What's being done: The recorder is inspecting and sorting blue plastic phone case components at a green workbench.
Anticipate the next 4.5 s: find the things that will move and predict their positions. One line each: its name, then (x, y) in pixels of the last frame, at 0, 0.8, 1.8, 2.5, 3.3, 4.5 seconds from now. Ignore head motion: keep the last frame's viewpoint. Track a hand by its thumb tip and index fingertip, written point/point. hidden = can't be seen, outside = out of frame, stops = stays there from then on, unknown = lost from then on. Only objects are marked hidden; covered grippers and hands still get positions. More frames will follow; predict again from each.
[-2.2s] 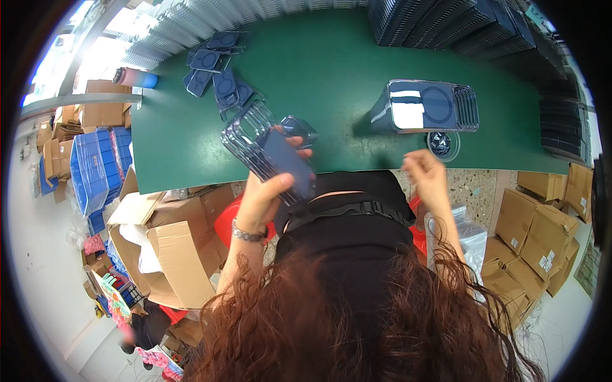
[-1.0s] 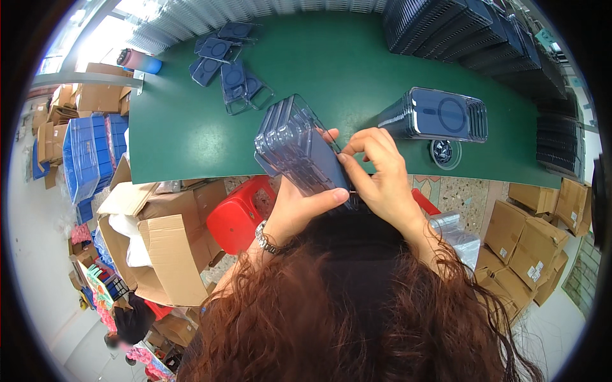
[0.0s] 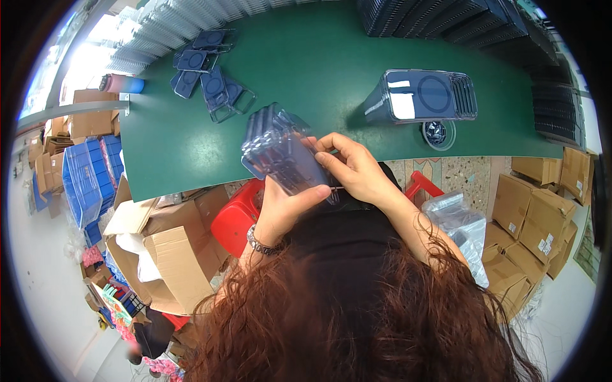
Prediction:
bunch of blue and clear phone cases: (285, 153) (265, 137) (258, 135) (283, 166) (292, 160) (275, 142)
left hand: (327, 188)/(305, 137) (272, 161)/(241, 125) (278, 164)/(247, 130) (320, 203)/(309, 138) (346, 205)/(314, 134) (275, 169)/(253, 134)
right hand: (320, 154)/(318, 152) (421, 133)/(422, 133) (423, 138)/(423, 134) (341, 152)/(339, 146) (323, 160)/(321, 160) (432, 132)/(433, 127)

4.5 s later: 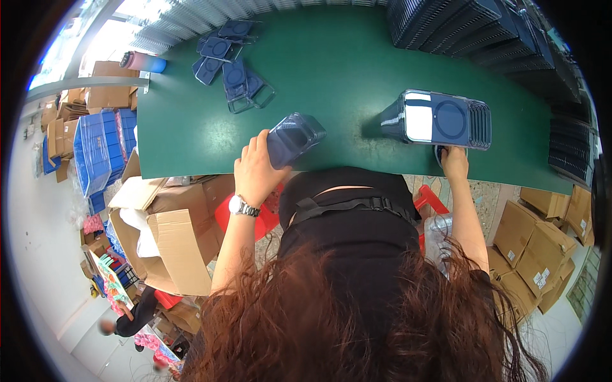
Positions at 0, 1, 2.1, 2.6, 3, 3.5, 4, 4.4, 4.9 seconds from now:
bunch of blue and clear phone cases: (289, 141) (317, 177) (314, 172) (315, 175) (317, 174) (312, 170) (317, 167) (311, 177) (324, 163)
left hand: (286, 168)/(268, 132) (351, 229)/(350, 144) (363, 214)/(348, 142) (349, 196)/(348, 149) (359, 218)/(348, 153) (364, 222)/(350, 150) (365, 210)/(344, 145) (358, 221)/(342, 146) (370, 211)/(348, 142)
right hand: (446, 151)/(448, 145) (368, 169)/(372, 163) (343, 174)/(343, 163) (344, 173)/(344, 164) (342, 180)/(342, 171) (343, 175)/(340, 158) (340, 166)/(339, 159) (345, 179)/(343, 170) (346, 167)/(345, 162)

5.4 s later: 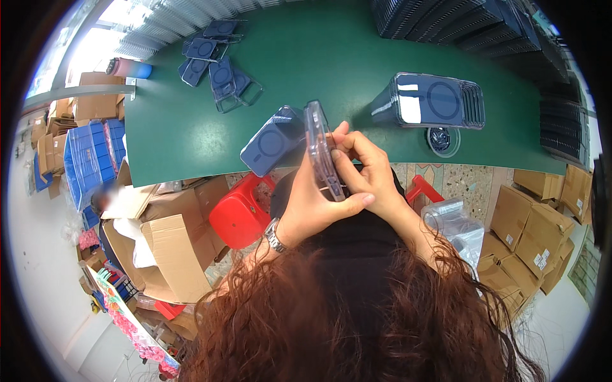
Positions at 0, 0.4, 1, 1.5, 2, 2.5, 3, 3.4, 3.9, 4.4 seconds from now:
bunch of blue and clear phone cases: (322, 150) (277, 125) (278, 137) (268, 143) (282, 124) (294, 97) stops
short stack of blue phone cases: (273, 141) (273, 141) (273, 141) (273, 143) (283, 127) (299, 100) stops
small clear bowl of dark buttons: (443, 140) (443, 140) (443, 138) (441, 141) (383, 156) (333, 137) (338, 138) (336, 140) (341, 141) (343, 143)
bunch of blue and clear phone cases: (215, 33) (215, 33) (215, 33) (215, 33) (215, 33) (215, 33) (226, 29) (228, 37) (219, 12) (169, 17)
left hand: (372, 203)/(336, 130) (324, 156)/(285, 119) (281, 166)/(257, 126) (233, 148)/(236, 144) (243, 138)/(268, 130) (253, 98)/(254, 93) (214, 63)/(225, 38) (224, 48)/(236, 24) (220, 30)/(220, 3) (179, 21)/(178, 7)
right hand: (334, 154)/(331, 144) (327, 161)/(321, 139) (442, 148)/(447, 144) (426, 149)/(431, 144) (373, 181)/(374, 171) (320, 162)/(322, 150) (316, 151)/(328, 141) (313, 155)/(324, 144) stops

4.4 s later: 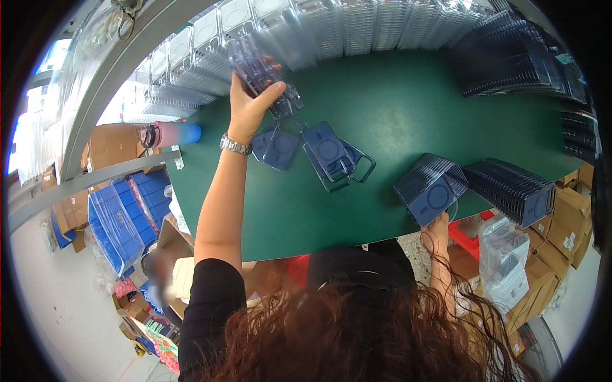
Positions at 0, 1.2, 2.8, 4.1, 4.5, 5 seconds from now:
bunch of blue and clear phone cases: (263, 76) (331, 126) (409, 296) (455, 283) (458, 278) (459, 194)
left hand: (283, 85)/(261, 57) (340, 150)/(341, 118) (403, 306)/(400, 262) (464, 298)/(456, 264) (465, 292)/(457, 259) (443, 216)/(440, 179)
right hand: (423, 220)/(428, 209) (445, 241)/(449, 232) (427, 202)/(427, 198) (463, 262)/(461, 260) (458, 256)/(457, 257) (445, 215)/(444, 208)

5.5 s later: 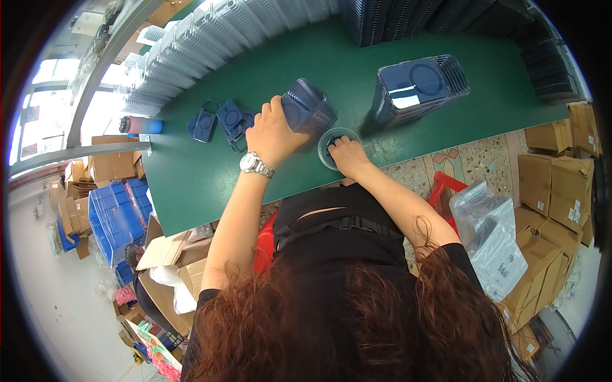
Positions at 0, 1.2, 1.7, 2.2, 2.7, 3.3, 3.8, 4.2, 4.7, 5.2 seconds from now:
bunch of blue and clear phone cases: (300, 104) (281, 155) (284, 158) (283, 139) (298, 103) (273, 100) (246, 160) (282, 175) (292, 173) (282, 171)
left hand: (302, 136)/(277, 99) (322, 189)/(302, 132) (330, 193)/(309, 140) (311, 162)/(284, 128) (306, 135)/(276, 96) (296, 130)/(252, 95) (285, 179)/(251, 143) (309, 196)/(294, 154) (317, 197)/(315, 144) (332, 206)/(308, 139)
right hand: (337, 156)/(335, 151) (326, 150)/(326, 146) (321, 157)/(324, 155) (325, 153)/(323, 151) (339, 153)/(341, 147) (335, 152)/(335, 148) (339, 152)/(338, 150) (339, 145)/(339, 145) (336, 153)/(333, 148) (321, 168)/(324, 161)

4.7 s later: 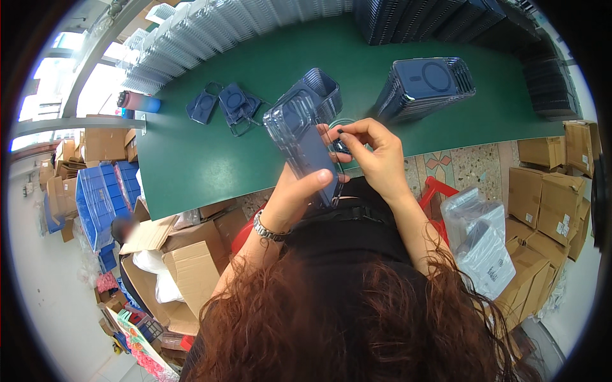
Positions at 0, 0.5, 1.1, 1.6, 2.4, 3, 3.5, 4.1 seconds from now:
bunch of blue and clear phone cases: (303, 148) (294, 144) (296, 143) (303, 142) (311, 92) (269, 93) (307, 126) (303, 125)
left hand: (330, 171)/(326, 125) (346, 180)/(321, 118) (340, 181)/(325, 124) (354, 184)/(324, 118) (312, 124)/(288, 82) (301, 127)/(259, 86) (345, 164)/(325, 110) (353, 162)/(322, 102)
right hand: (345, 136)/(343, 131) (332, 147)/(335, 140) (330, 148)/(329, 145) (331, 145)/(326, 142) (344, 145)/(344, 141) (345, 141)/(346, 137) (345, 123)/(343, 119) (332, 136)/(334, 128)

